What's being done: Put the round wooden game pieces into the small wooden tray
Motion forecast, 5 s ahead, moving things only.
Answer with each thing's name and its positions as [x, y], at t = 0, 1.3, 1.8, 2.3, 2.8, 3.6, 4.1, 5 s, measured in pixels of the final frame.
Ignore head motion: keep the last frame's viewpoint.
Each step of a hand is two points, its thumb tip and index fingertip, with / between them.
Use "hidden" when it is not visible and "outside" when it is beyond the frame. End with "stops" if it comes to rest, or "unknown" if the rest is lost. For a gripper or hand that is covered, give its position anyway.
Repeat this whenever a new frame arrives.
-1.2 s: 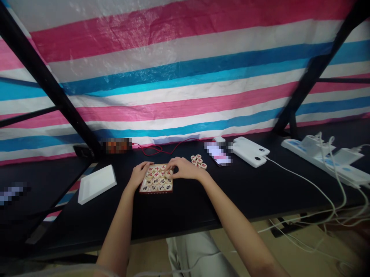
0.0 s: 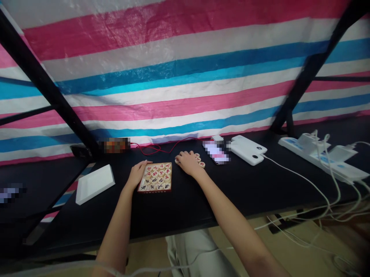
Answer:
round wooden game piece: hidden [193, 166] [160, 170] [155, 177] hidden hidden hidden hidden
round wooden game piece: [202, 164] [202, 164] [202, 164] [202, 164] [202, 164] [155, 172] [147, 180] hidden
right hand: [178, 162]/[177, 159] [196, 171]/[192, 164] [160, 172]/[162, 166] [154, 180]/[155, 173] [160, 175]/[160, 168] [155, 177]/[155, 171] [148, 184]/[146, 178] [193, 163]/[189, 160]

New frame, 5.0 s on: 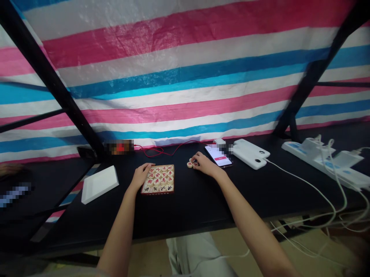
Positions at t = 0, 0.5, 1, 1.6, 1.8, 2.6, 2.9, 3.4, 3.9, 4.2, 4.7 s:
round wooden game piece: [195, 164] [171, 180] [170, 185] stops
round wooden game piece: [190, 165] [190, 165] [190, 165] [180, 168] [162, 180] [161, 187] stops
round wooden game piece: [192, 160] [192, 160] [192, 160] [192, 160] [192, 160] [191, 160] [192, 160] [163, 180] [154, 187] stops
round wooden game piece: [199, 158] [199, 158] [199, 158] [199, 158] [199, 158] [199, 158] [199, 158] [199, 158] [199, 158] [199, 158] [183, 167]
right hand: [195, 166]/[191, 163] [172, 183]/[167, 179] [169, 188]/[166, 185] [178, 170]/[176, 169] [162, 183]/[159, 178] [190, 163]/[187, 159] [192, 162]/[190, 160] [160, 182]/[159, 175] [155, 191]/[154, 185] [156, 191]/[155, 189] [193, 160]/[192, 152]

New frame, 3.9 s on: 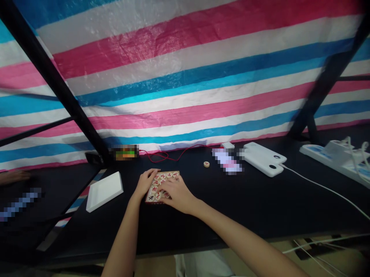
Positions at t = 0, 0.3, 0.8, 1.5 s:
round wooden game piece: [206, 164] [206, 164] [186, 175] [156, 192]
right hand: [160, 200]/[159, 194] [160, 200]/[160, 198] [200, 166]/[198, 157] [156, 198]/[150, 191]

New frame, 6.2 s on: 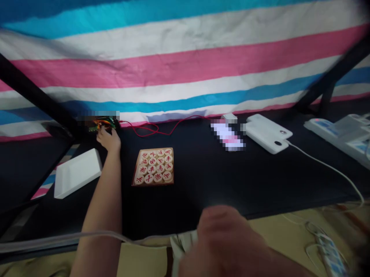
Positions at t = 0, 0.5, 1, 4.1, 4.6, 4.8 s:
left hand: [113, 131]/[103, 128] [117, 135]/[114, 131] [113, 138]/[110, 134] [120, 143]/[126, 134] stops

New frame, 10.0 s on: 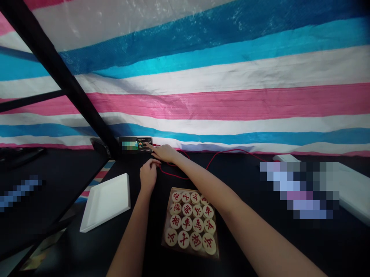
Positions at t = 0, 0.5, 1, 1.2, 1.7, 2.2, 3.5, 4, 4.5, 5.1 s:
left hand: [154, 165]/[160, 163] [154, 165]/[160, 163] [154, 165]/[160, 164] [154, 165]/[160, 163] [154, 165]/[160, 164] [154, 164]/[158, 166] [152, 163]/[157, 164] [157, 167]/[158, 172] [156, 167]/[158, 169] [154, 165]/[157, 165]
right hand: [152, 154]/[146, 144] [151, 154]/[146, 147] [151, 154]/[145, 147] [151, 154]/[146, 146] [152, 155]/[143, 149] [136, 150]/[132, 147] [129, 149]/[122, 144] [124, 147]/[124, 148] [124, 149]/[122, 148] [126, 148]/[125, 148]

